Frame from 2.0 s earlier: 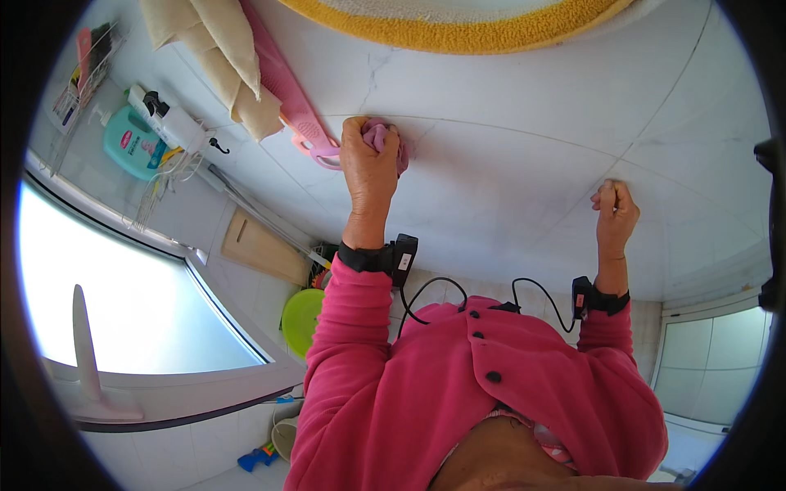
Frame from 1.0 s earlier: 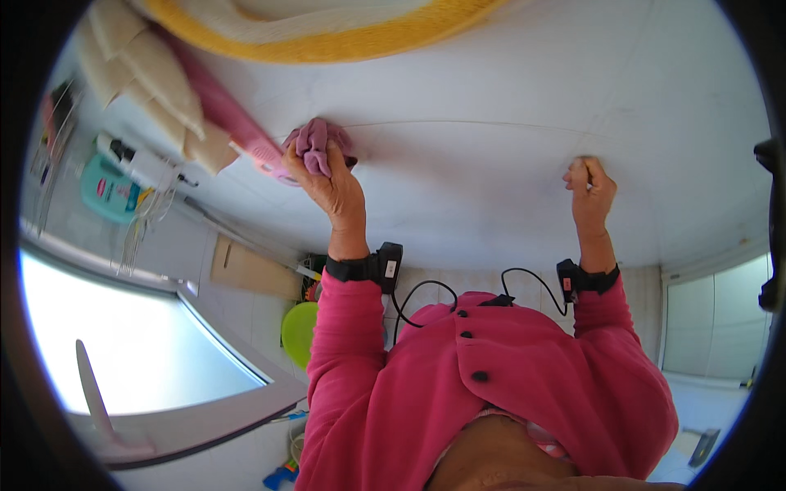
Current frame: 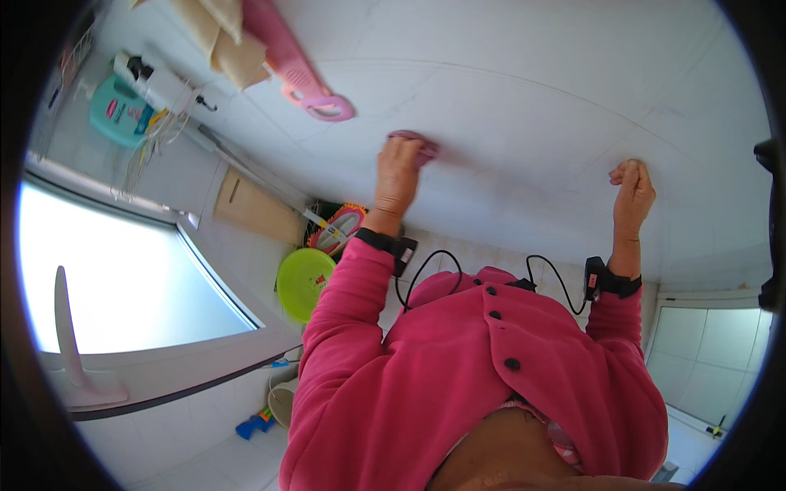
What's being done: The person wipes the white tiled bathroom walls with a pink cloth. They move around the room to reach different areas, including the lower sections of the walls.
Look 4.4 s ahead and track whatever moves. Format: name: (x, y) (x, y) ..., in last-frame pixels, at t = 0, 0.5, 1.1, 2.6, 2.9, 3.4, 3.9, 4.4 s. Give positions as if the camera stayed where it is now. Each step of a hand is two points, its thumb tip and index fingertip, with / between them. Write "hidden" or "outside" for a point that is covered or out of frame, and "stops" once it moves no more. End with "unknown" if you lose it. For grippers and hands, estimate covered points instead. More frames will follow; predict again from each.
pink cloth: (414, 146) (313, 148) (445, 120) (358, 163) (284, 109) outside (295, 122) (351, 140)
left hand: (419, 158)/(420, 147) (303, 145)/(303, 137) (470, 144)/(458, 108) (355, 157)/(344, 151) (299, 107)/(279, 98) outside (314, 123)/(288, 111) (369, 138)/(337, 127)

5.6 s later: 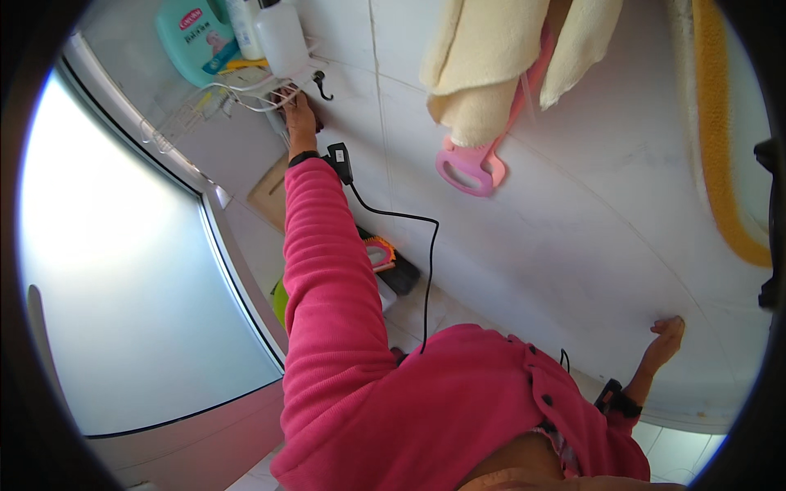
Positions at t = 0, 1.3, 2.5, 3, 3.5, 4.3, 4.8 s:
pink cloth: (302, 110) (340, 158) (557, 264) (550, 264) (549, 255) (666, 349) (635, 272)
left hand: (302, 93)/(291, 84) (340, 144)/(330, 142) (562, 294)/(568, 282) (514, 263)/(523, 261) (524, 258)/(523, 244) (639, 352)/(643, 347) (594, 290)/(597, 287)
right hand: (679, 318)/(665, 323) (678, 316)/(666, 317) (556, 290)/(554, 273) (525, 279)/(528, 260) (530, 272)/(530, 255) (666, 346)/(674, 348) (624, 267)/(652, 256)

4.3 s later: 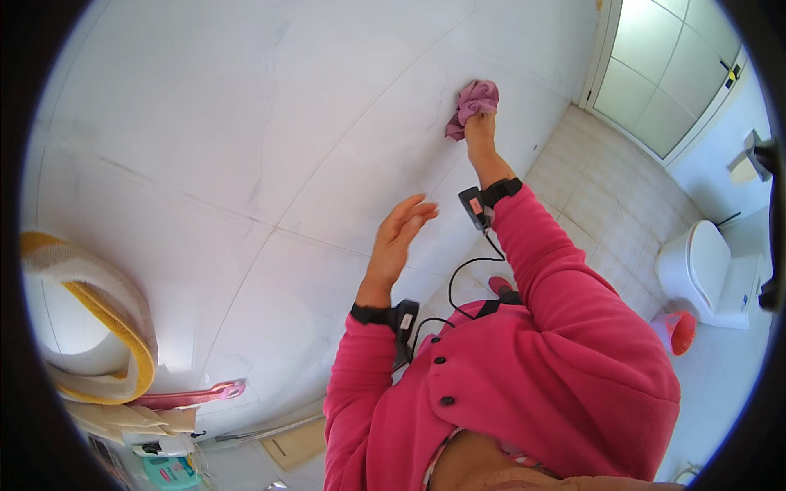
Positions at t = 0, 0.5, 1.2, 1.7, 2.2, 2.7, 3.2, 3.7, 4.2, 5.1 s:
pink cloth: (474, 106) (278, 280) (478, 74) (280, 270) (399, 48) (378, 65) (392, 67) (429, 73) (270, 198) (548, 243)
left hand: (413, 217)/(419, 197) (302, 317)/(307, 305) (296, 287)/(305, 279) (288, 337)/(293, 329) (291, 325)/(297, 316) (288, 334)/(293, 326) (284, 336)/(290, 329) (287, 331)/(293, 324) (292, 339)/(297, 332) (292, 329)/(296, 320)
right hand: (467, 108)/(475, 91) (277, 289)/(253, 271) (482, 63)/(486, 46) (279, 272)/(252, 261) (405, 48)/(408, 11) (386, 45)/(382, 17) (385, 30)/(398, 14) (428, 39)/(437, 27) (266, 220)/(252, 217) (551, 229)/(549, 226)

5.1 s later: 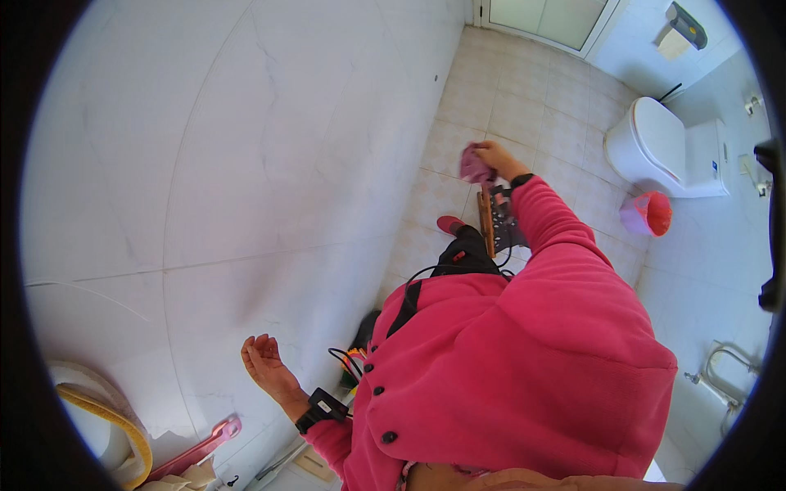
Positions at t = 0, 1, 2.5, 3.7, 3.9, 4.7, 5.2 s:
pink cloth: (476, 164) (388, 118) (372, 324) (441, 293) (430, 298) (391, 303) (386, 296)
small wooden folding stool: (499, 221) (499, 221) hidden (508, 228) (504, 236) hidden hidden
left hand: (249, 346)/(250, 337) (259, 378)/(259, 369) (383, 322)/(376, 315) (440, 293)/(440, 289) (428, 298)/(429, 294) (388, 304)/(385, 298) (385, 306)/(376, 313)
right hand: (474, 150)/(472, 148) (389, 125)/(386, 109) (361, 325)/(369, 321) (527, 216)/(522, 225) (525, 228)/(522, 233) (407, 279)/(405, 278) (386, 291)/(378, 288)

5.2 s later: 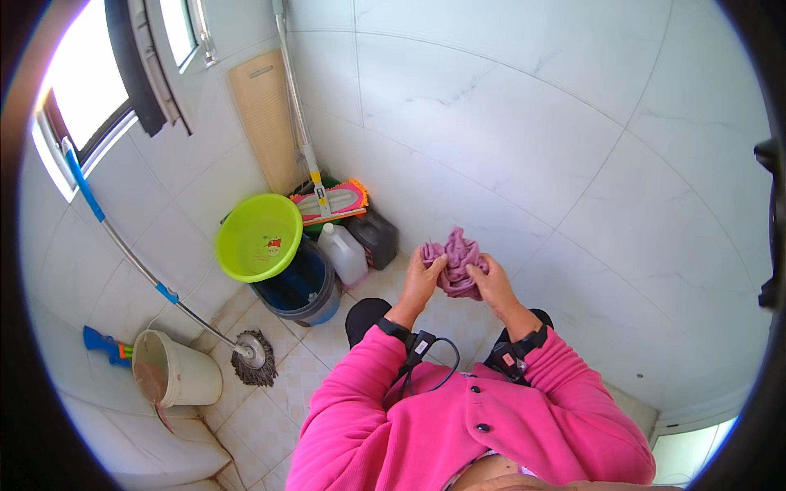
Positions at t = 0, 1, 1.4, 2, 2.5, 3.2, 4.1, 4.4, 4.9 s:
pink cloth: (457, 264) (404, 300) (401, 302) stops
left hand: (447, 257)/(434, 242) (402, 288)/(404, 278) (398, 291)/(402, 285) stops
right hand: (467, 265)/(469, 257) (522, 242)/(514, 241) unknown

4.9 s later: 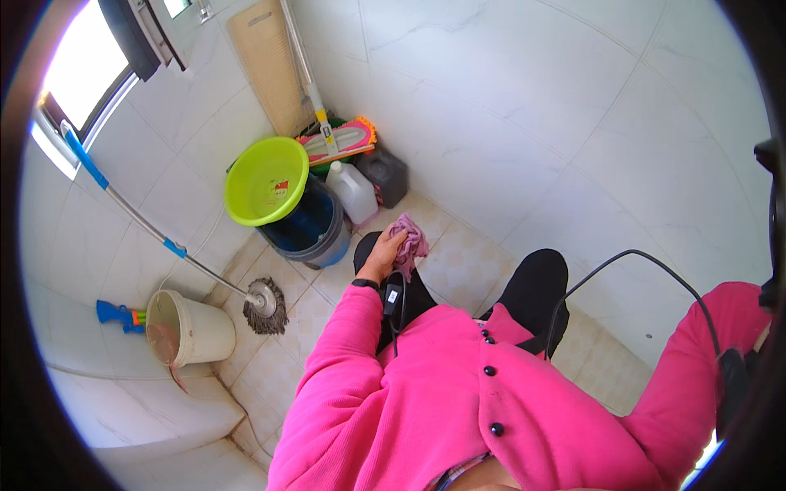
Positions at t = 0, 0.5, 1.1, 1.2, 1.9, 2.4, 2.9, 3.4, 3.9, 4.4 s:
pink cloth: (408, 242) (413, 239) (471, 172) (486, 177) (528, 192) (494, 195) (471, 188) (447, 190) (394, 181) (424, 182)
left hand: (405, 230)/(408, 223) (410, 224)/(413, 217) (431, 148)/(465, 135) (444, 153)/(480, 142) (490, 189)/(483, 164) (478, 197)/(485, 182) (466, 188)/(465, 166) (443, 191)/(444, 173) (385, 176)/(382, 162) (419, 179)/(414, 168)

